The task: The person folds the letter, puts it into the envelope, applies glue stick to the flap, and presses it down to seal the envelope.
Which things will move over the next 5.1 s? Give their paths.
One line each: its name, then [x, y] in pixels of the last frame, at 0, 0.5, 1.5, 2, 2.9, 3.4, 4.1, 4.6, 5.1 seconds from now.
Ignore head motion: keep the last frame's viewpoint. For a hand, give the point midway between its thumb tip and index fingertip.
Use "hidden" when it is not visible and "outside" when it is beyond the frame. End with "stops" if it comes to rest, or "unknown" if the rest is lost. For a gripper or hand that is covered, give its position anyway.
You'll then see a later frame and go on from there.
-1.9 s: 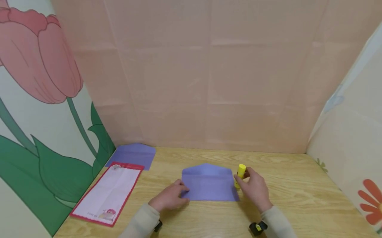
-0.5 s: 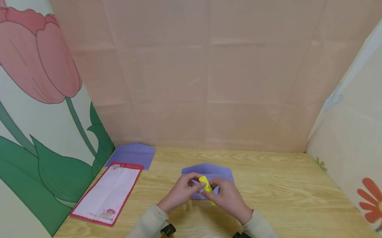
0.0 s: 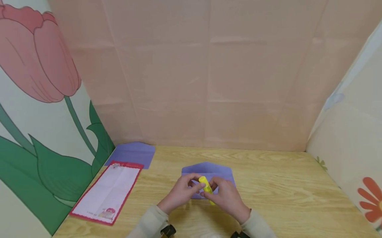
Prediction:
yellow glue stick: [209, 191] [208, 192] [216, 183] [211, 179] [184, 169] [189, 171] [205, 173] [215, 173] [223, 172]
yellow glue stick cap: [203, 180] [196, 176] [171, 183] stops
left hand: [212, 182] [205, 178] [180, 184] [196, 200] [196, 201] stops
right hand: [212, 193] [213, 194] [219, 185] [216, 178] [189, 169] [192, 171] [208, 172] [219, 173] [227, 172]

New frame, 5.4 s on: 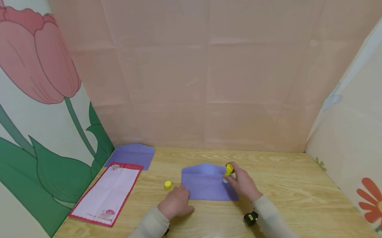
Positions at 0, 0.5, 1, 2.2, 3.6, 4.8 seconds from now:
yellow glue stick: [228, 172] [233, 171] [237, 167] [228, 175] [209, 190] [208, 194]
yellow glue stick cap: [168, 185] [168, 185] [168, 185] [170, 184] [194, 180] [200, 183]
left hand: [197, 205] [197, 204] [197, 193] [178, 185] [200, 178] [206, 181]
right hand: [232, 172] [238, 171] [241, 167] [235, 178] [214, 188] [211, 191]

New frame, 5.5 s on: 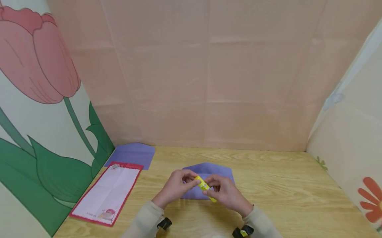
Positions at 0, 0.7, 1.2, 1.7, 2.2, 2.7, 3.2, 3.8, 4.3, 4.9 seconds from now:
yellow glue stick: [207, 190] [214, 187] [233, 178] [243, 176] [247, 177] stops
yellow glue stick cap: [199, 180] [208, 178] [235, 169] [246, 168] [250, 168] stops
left hand: [207, 181] [205, 183] [194, 184] [192, 184] [192, 181] [193, 180] [195, 180] [195, 181] [195, 183] [197, 188]
right hand: [210, 189] [217, 184] [238, 175] [249, 172] [253, 172] [254, 173] [257, 182] [246, 192] [234, 182] [216, 187]

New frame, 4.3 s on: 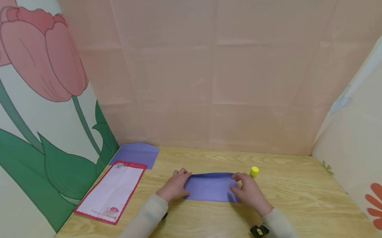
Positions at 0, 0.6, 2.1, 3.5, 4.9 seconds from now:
left hand: [198, 184] [201, 189] [199, 189] [200, 189] [201, 207]
right hand: [237, 184] [220, 189] [236, 189] [228, 192] [231, 200]

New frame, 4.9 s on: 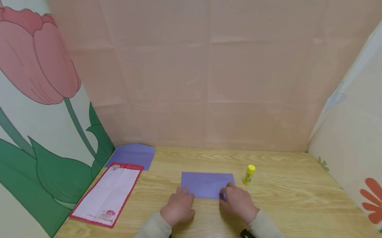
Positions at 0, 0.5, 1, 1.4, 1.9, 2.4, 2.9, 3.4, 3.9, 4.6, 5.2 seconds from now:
purple envelope: [208, 185] [206, 176] [205, 167] [205, 164] stops
left hand: [199, 207] [199, 195] [202, 184] [202, 180] [202, 179] [202, 179] [202, 177] [197, 174] [160, 175] [115, 187] [112, 188]
right hand: [229, 199] [225, 188] [223, 178] [222, 175] [222, 175] [222, 174] [222, 173] [222, 173] [225, 180] [226, 185] [225, 187]

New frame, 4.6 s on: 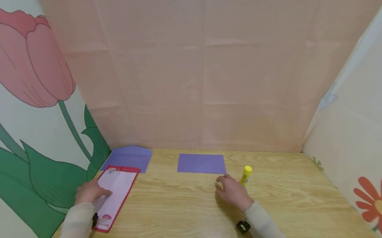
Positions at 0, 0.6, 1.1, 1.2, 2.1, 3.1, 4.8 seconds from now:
red-bordered letter paper: [111, 198] [110, 198] [116, 201] [119, 201] [162, 193] [193, 185] [196, 203]
left hand: [111, 190] [108, 192] [103, 193] [106, 191] [153, 182] [178, 181] [185, 185]

